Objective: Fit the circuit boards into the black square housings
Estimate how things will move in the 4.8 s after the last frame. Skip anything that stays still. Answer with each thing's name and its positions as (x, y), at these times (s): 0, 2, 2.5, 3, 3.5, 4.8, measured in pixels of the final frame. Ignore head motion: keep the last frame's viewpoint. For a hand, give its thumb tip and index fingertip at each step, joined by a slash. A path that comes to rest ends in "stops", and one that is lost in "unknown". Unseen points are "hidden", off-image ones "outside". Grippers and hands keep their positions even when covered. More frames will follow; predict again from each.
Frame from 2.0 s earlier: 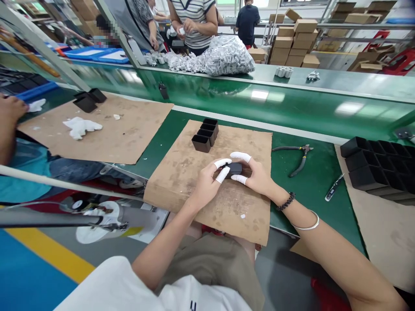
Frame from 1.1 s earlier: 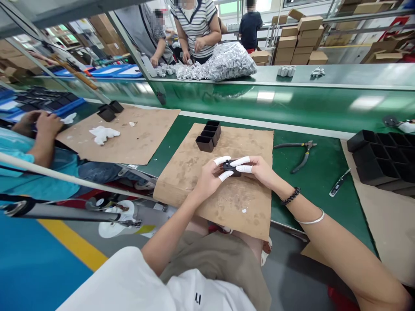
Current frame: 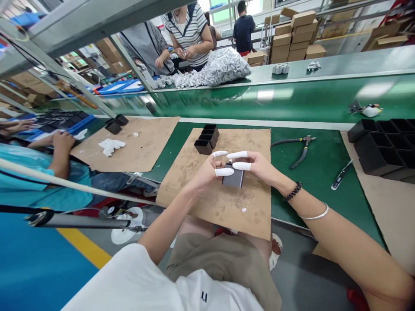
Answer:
black housing with fitted board and cover: (233, 175) (239, 107) stops
green circuit board with black cover: (371, 111) hidden (255, 161) (249, 161) (240, 151) (221, 165)
black square housing: (202, 147) (202, 147) (202, 147) (202, 147) (211, 170) (222, 167)
left hand: (233, 172)/(228, 154) (320, 109)/(319, 84) (250, 155)/(254, 128) (210, 151)/(196, 137) (220, 173)/(210, 162) (231, 176)/(223, 153)
right hand: (232, 167)/(227, 159) (234, 154)/(236, 154) (261, 139)/(259, 133) (256, 168)/(251, 162) (245, 154)/(245, 149) (222, 179)/(229, 154)

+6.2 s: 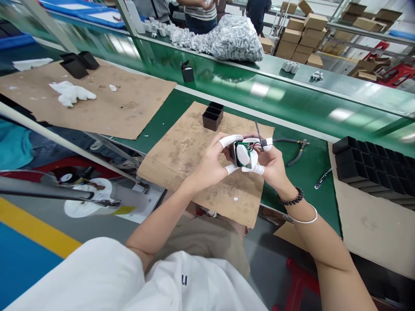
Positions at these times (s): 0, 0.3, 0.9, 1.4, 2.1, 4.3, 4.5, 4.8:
green circuit board with black cover: (244, 155) (243, 154) (237, 155) (227, 157) (230, 164) hidden hidden hidden
black square housing: (233, 154) (233, 154) (232, 157) (225, 159) (227, 166) (235, 163) (235, 154) (236, 157)
left hand: (242, 163)/(244, 139) (240, 162)/(243, 139) (239, 168)/(237, 144) (230, 173)/(228, 150) (227, 179)/(232, 157) unknown
right hand: (243, 172)/(245, 147) (242, 169)/(243, 146) (234, 171)/(232, 143) (258, 140)/(260, 131) (230, 160)/(238, 146) (228, 160)/(229, 149) (235, 159)/(230, 145) (234, 161)/(235, 143)

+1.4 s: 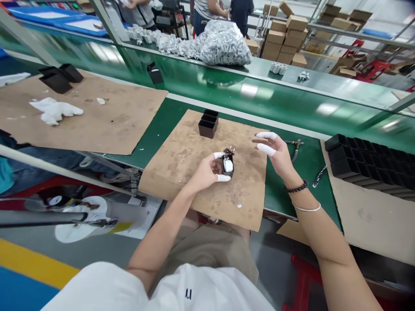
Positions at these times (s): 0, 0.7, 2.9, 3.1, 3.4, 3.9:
black square housing: (226, 167) (228, 173) (236, 166) (234, 158) (235, 161) (238, 167)
right hand: (257, 146)/(258, 137) (232, 169)/(238, 154) (229, 168)/(229, 157) (236, 167)/(230, 153) (235, 168)/(235, 151) (234, 166)/(234, 152)

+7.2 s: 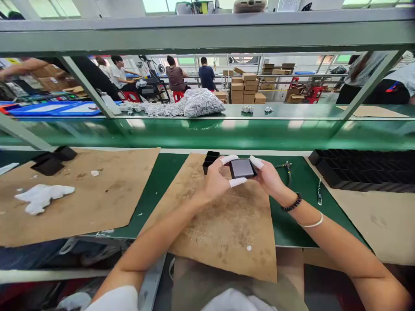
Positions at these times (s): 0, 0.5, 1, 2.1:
black square housing: (242, 168) (228, 164) (210, 167) (219, 179)
left hand: (245, 179)/(236, 157) (219, 155)/(235, 165) (219, 161)/(209, 139) (220, 184)/(210, 169)
right hand: (246, 158)/(245, 163) (247, 153)/(248, 153) (234, 165)/(225, 166) (229, 178)/(224, 174)

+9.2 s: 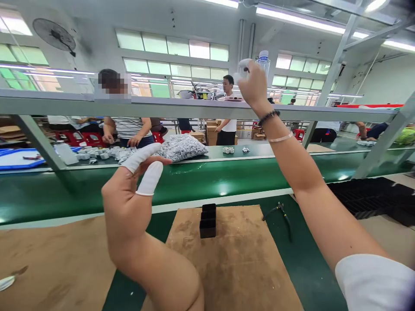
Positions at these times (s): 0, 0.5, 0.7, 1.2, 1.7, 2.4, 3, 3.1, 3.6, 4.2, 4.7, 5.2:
black square housing: (207, 229) (207, 229) (207, 229) (207, 229) (207, 229) (210, 226) (232, 244) (232, 245) (234, 239) (239, 244) (240, 241) (239, 238)
green circuit board with black cover: hidden hidden (286, 181) (279, 182) (273, 183) (255, 231) (260, 233) (259, 233) (253, 223) (253, 217) (250, 237) (251, 240)

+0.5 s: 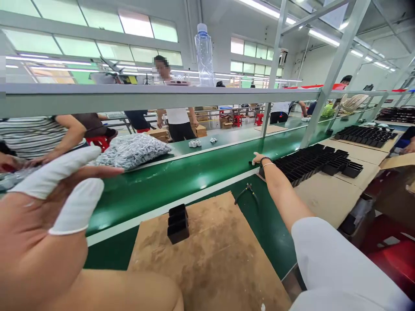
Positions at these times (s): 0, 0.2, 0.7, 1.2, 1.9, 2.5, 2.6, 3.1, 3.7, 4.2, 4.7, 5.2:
black square housing: (178, 232) (178, 232) (178, 232) (178, 232) (181, 228) (207, 237) (207, 237) (210, 231) (215, 233) stops
green circuit board with black cover: hidden (252, 163) (247, 165) (242, 167) (229, 216) (234, 216) (234, 216) (225, 210) (224, 204) (221, 225) stops

